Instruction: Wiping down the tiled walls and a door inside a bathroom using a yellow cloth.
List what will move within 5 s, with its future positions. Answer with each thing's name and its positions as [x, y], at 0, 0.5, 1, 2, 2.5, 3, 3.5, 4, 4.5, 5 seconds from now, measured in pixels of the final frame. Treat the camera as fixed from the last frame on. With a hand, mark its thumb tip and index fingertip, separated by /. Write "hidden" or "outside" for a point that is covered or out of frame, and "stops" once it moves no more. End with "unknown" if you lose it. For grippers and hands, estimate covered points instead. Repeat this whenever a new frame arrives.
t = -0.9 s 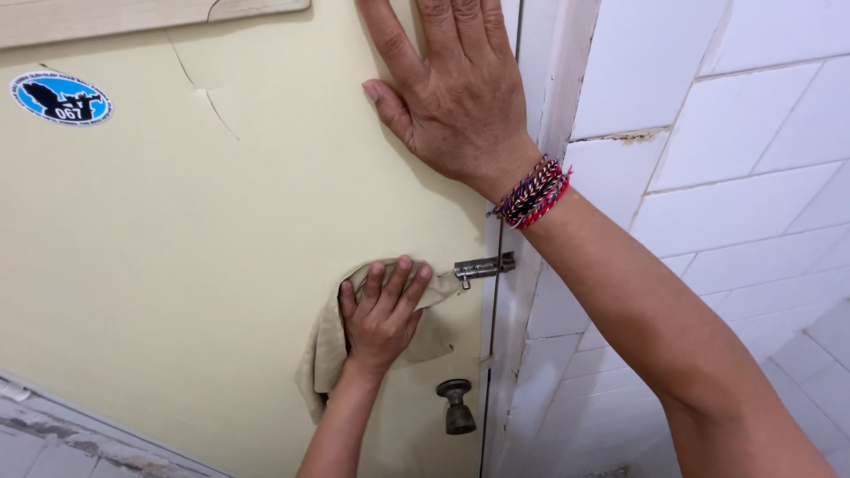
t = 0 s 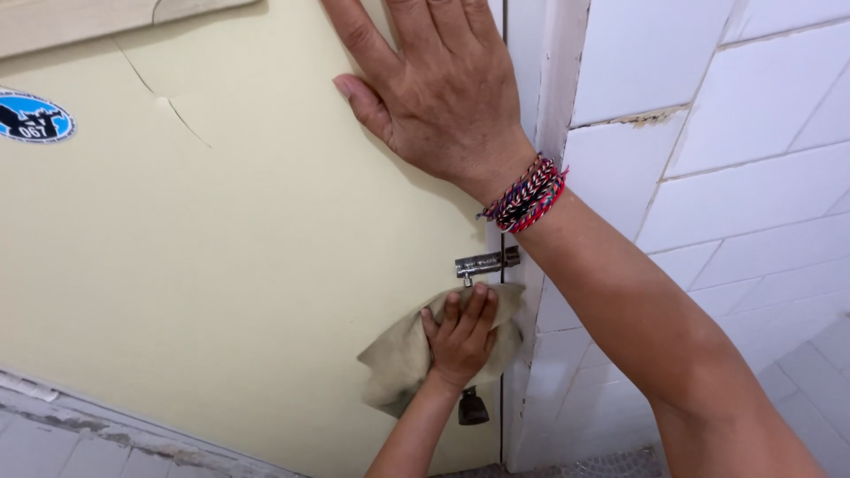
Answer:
yellowish-beige cloth: [428, 345] [397, 384] [399, 346] [304, 404] [333, 419] [279, 366] [264, 441] [271, 382] [261, 396] [230, 430]
left hand: [489, 316]/[491, 289] [431, 362]/[409, 341] [395, 319]/[356, 305] [340, 370]/[301, 354] [379, 365]/[337, 355] [329, 295]/[266, 282] [295, 388]/[248, 386] [337, 314]/[292, 302] [326, 330]/[277, 321] [217, 379]/[168, 367]
right hand: [355, 85]/outside [361, 90]/[340, 15] [374, 90]/[383, 76] unknown

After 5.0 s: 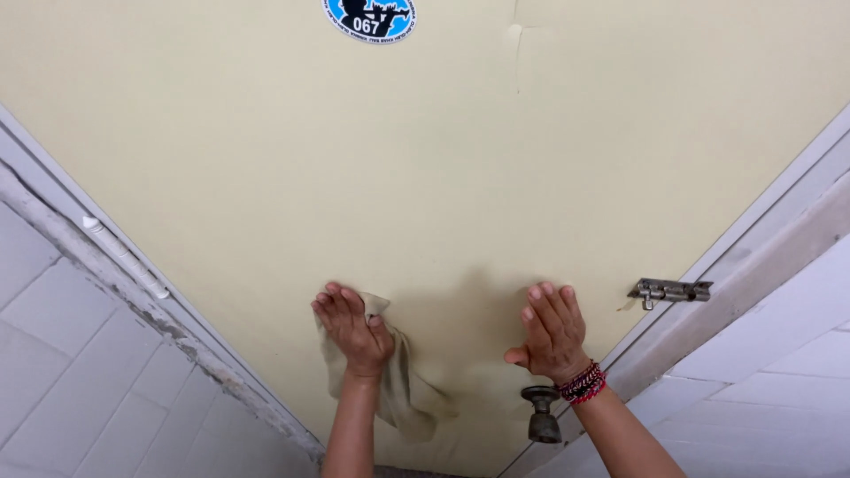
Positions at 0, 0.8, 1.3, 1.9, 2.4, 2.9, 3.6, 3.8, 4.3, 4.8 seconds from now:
yellowish-beige cloth: [379, 365] [297, 346] [351, 305] [278, 331] [317, 350] [204, 340] [204, 387] [150, 331] [262, 397] [224, 365]
left hand: [372, 315]/[344, 289] [294, 291]/[252, 263] [407, 263]/[382, 220] [338, 280]/[286, 248] [365, 288]/[358, 253] [224, 295]/[170, 268] [220, 345]/[180, 325] [154, 270]/[96, 237] [241, 353]/[192, 341] [198, 325]/[150, 305]
right hand: [509, 358]/[526, 308] [482, 336]/[502, 293] [480, 326]/[501, 286] [474, 321]/[497, 287] [479, 322]/[501, 291] [481, 323]/[501, 294] [486, 319]/[504, 289] [494, 331]/[512, 301] [494, 333]/[515, 304] [501, 331]/[522, 301]

